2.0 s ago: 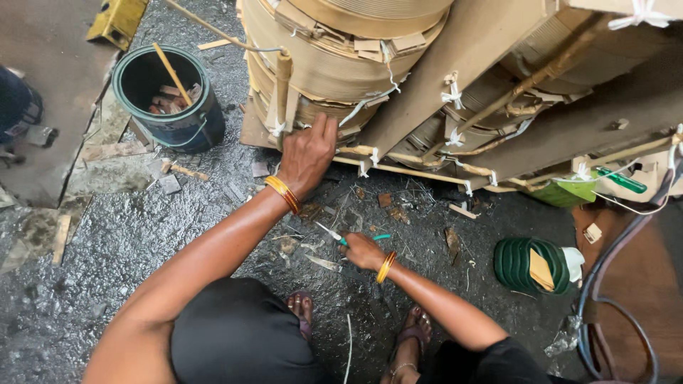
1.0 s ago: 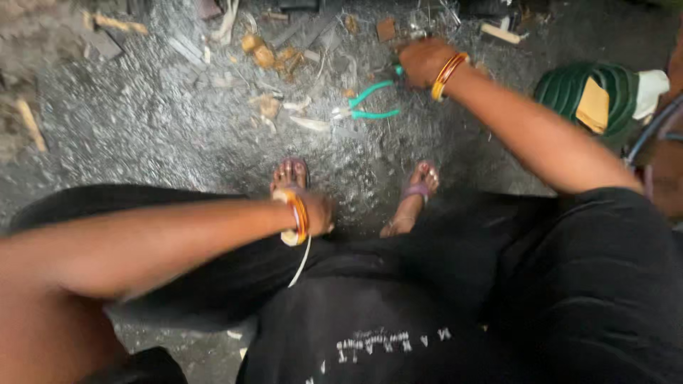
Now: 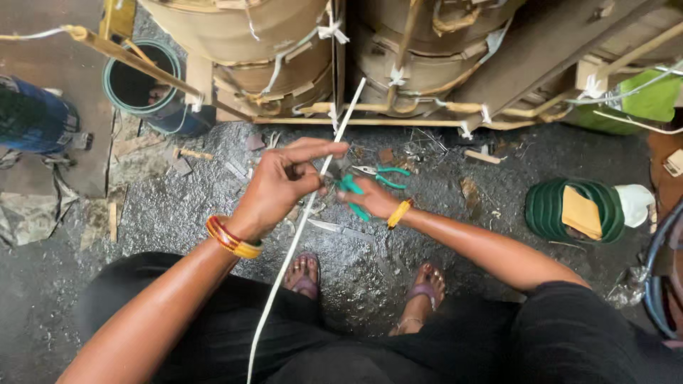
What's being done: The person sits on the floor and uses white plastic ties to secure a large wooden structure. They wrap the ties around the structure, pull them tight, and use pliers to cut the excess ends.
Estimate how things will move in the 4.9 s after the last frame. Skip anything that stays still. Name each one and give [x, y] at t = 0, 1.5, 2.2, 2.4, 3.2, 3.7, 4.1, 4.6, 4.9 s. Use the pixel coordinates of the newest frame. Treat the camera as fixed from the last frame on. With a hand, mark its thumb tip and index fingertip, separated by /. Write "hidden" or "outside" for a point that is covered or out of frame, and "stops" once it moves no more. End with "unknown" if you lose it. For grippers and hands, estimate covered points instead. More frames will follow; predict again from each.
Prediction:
green-handled cutting pliers: [348, 189] [359, 171] [307, 188] stops
long white plastic tie: [300, 227] [307, 233] [136, 211] stops
short white plastic tie piece: hidden hidden [320, 164] [281, 151] [205, 102] [227, 109] [221, 109] [211, 109] [209, 112]
left hand: [319, 184]/[343, 148] [341, 177]/[354, 138] [277, 178]/[285, 168] [47, 52]/[73, 63] [166, 29]/[182, 38] [217, 60]/[229, 64] [212, 54]/[224, 62] [206, 47]/[217, 57] [203, 48]/[216, 57]
right hand: [340, 197]/[340, 198] [344, 179]/[345, 188] [321, 131]/[311, 138] [252, 119]/[245, 114] [194, 61]/[195, 51] [216, 73]/[228, 64] [207, 81]/[212, 69] [207, 81]/[215, 73] [205, 84]/[213, 76]

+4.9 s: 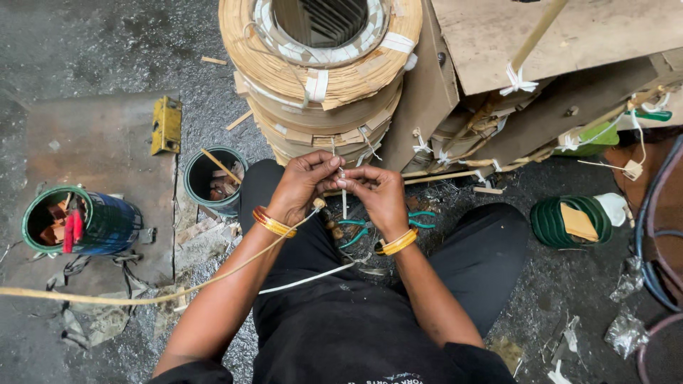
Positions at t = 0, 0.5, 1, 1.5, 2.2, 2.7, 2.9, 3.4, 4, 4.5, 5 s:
short white plastic tie piece: [344, 199] [344, 199] [350, 205] [352, 198] [345, 202] [342, 200] [346, 202] [341, 198] [344, 194] [338, 184] [339, 177]
right hand: [340, 182]/[342, 175] [341, 179]/[341, 171] [343, 174]/[343, 170] [338, 172]/[333, 180] [339, 172]/[342, 170] [337, 187]/[335, 187] [340, 185]/[333, 185] [336, 186]/[332, 182] stops

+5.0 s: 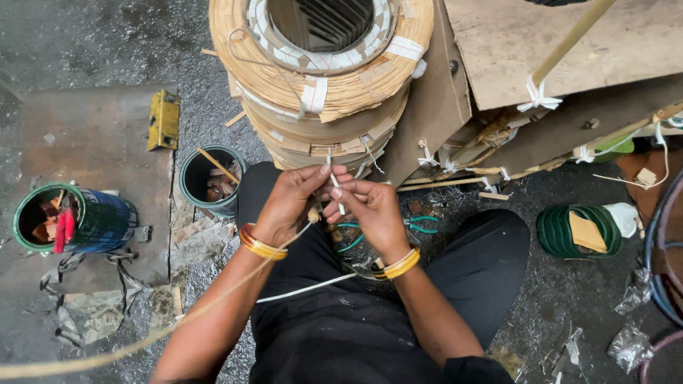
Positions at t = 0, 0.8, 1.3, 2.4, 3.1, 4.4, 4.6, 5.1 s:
long white plastic tie: [304, 290] [304, 290] [304, 290] [304, 290] [304, 290] [304, 290] [281, 303] [279, 300]
short white plastic tie piece: [336, 189] [332, 182] [328, 171] [327, 170] [325, 169] [321, 165] stops
left hand: [325, 170]/[337, 174] [329, 177]/[344, 178] [323, 166]/[331, 175] [326, 168]/[331, 175] [321, 158]/[330, 168] [328, 260]/[327, 258] [356, 284]/[357, 264] [343, 263]/[368, 251]
right hand: [335, 190]/[326, 193] [337, 190]/[327, 198] [333, 190]/[324, 200] [327, 192]/[319, 197] [323, 192]/[321, 190] [362, 231]/[358, 225] [356, 229]/[354, 220] [366, 228]/[363, 220]

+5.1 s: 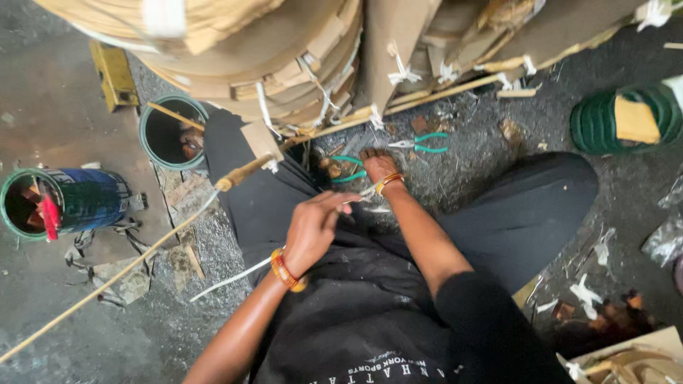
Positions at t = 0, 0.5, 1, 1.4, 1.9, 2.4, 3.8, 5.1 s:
green-handled cutting pliers: [351, 167] [426, 197] [432, 215] [418, 191] [408, 193] [409, 200] [391, 205] [393, 199]
long white plastic tie: [272, 260] [346, 215] [359, 197] [362, 201] [366, 201] [359, 233] [361, 229] hidden
left hand: [330, 214]/[356, 196] [329, 230]/[345, 224] [355, 212]/[379, 199] [357, 216]/[382, 203] [393, 182]/[411, 164] [387, 202]/[407, 186] [366, 205]/[385, 179] [301, 95]/[325, 80]
right hand: [367, 161]/[363, 152] [450, 203]/[444, 182] [413, 209]/[410, 204] [408, 198]/[396, 188] [398, 204]/[396, 195] [394, 210]/[393, 213] [373, 215]/[366, 201] [391, 136]/[389, 122]

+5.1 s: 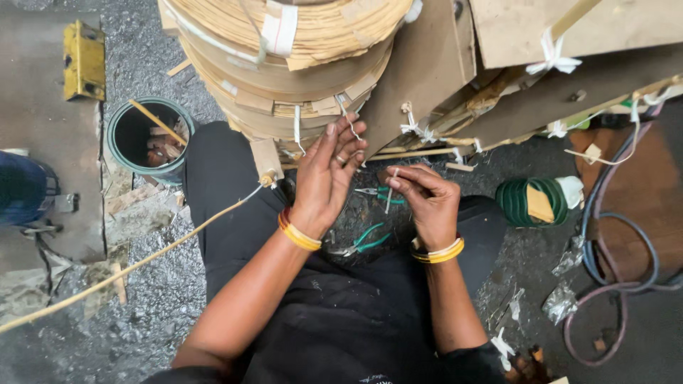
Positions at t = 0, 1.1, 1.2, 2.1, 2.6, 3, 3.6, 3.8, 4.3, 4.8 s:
green-handled long-nose pliers: [381, 194] [381, 194] [381, 194] [381, 194] [379, 196] [369, 223] [386, 163] [389, 159] [390, 160] [369, 175]
short white plastic tie piece: [390, 193] [342, 155] [342, 154] [359, 214] [363, 228] stops
left hand: [330, 134]/[350, 126] [333, 122]/[342, 117] [335, 121]/[344, 117] [341, 144]/[341, 140] [334, 134]/[345, 131] [338, 134]/[349, 133] [343, 133]/[353, 136] [343, 133]/[353, 134] [342, 133]/[352, 132] [342, 128]/[347, 135]
right hand: [393, 184]/[394, 171] [346, 159]/[347, 141] [347, 160]/[346, 143] [374, 204]/[375, 203] [380, 198]/[390, 178] [362, 227]/[362, 228] [374, 183]/[365, 173] [377, 178]/[372, 167] [373, 179]/[374, 162] [354, 193]/[367, 188]

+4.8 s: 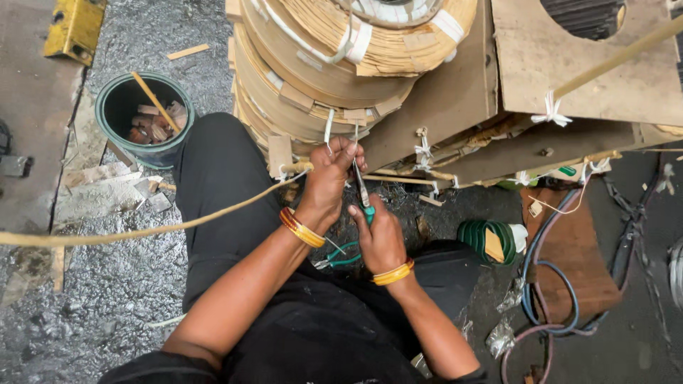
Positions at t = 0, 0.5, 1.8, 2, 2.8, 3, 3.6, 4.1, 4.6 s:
green-handled long-nose pliers: [364, 196] [373, 199] [371, 192] [371, 194] [357, 189] [355, 186] [377, 193] [397, 193] [382, 191]
right hand: [352, 209]/[363, 207] [369, 214]/[361, 206] [363, 202]/[364, 193] [365, 209]/[358, 202] [338, 200]/[326, 190] [338, 199]/[327, 189] [355, 209]/[324, 214] [370, 207]/[335, 215] [340, 205]/[331, 210]

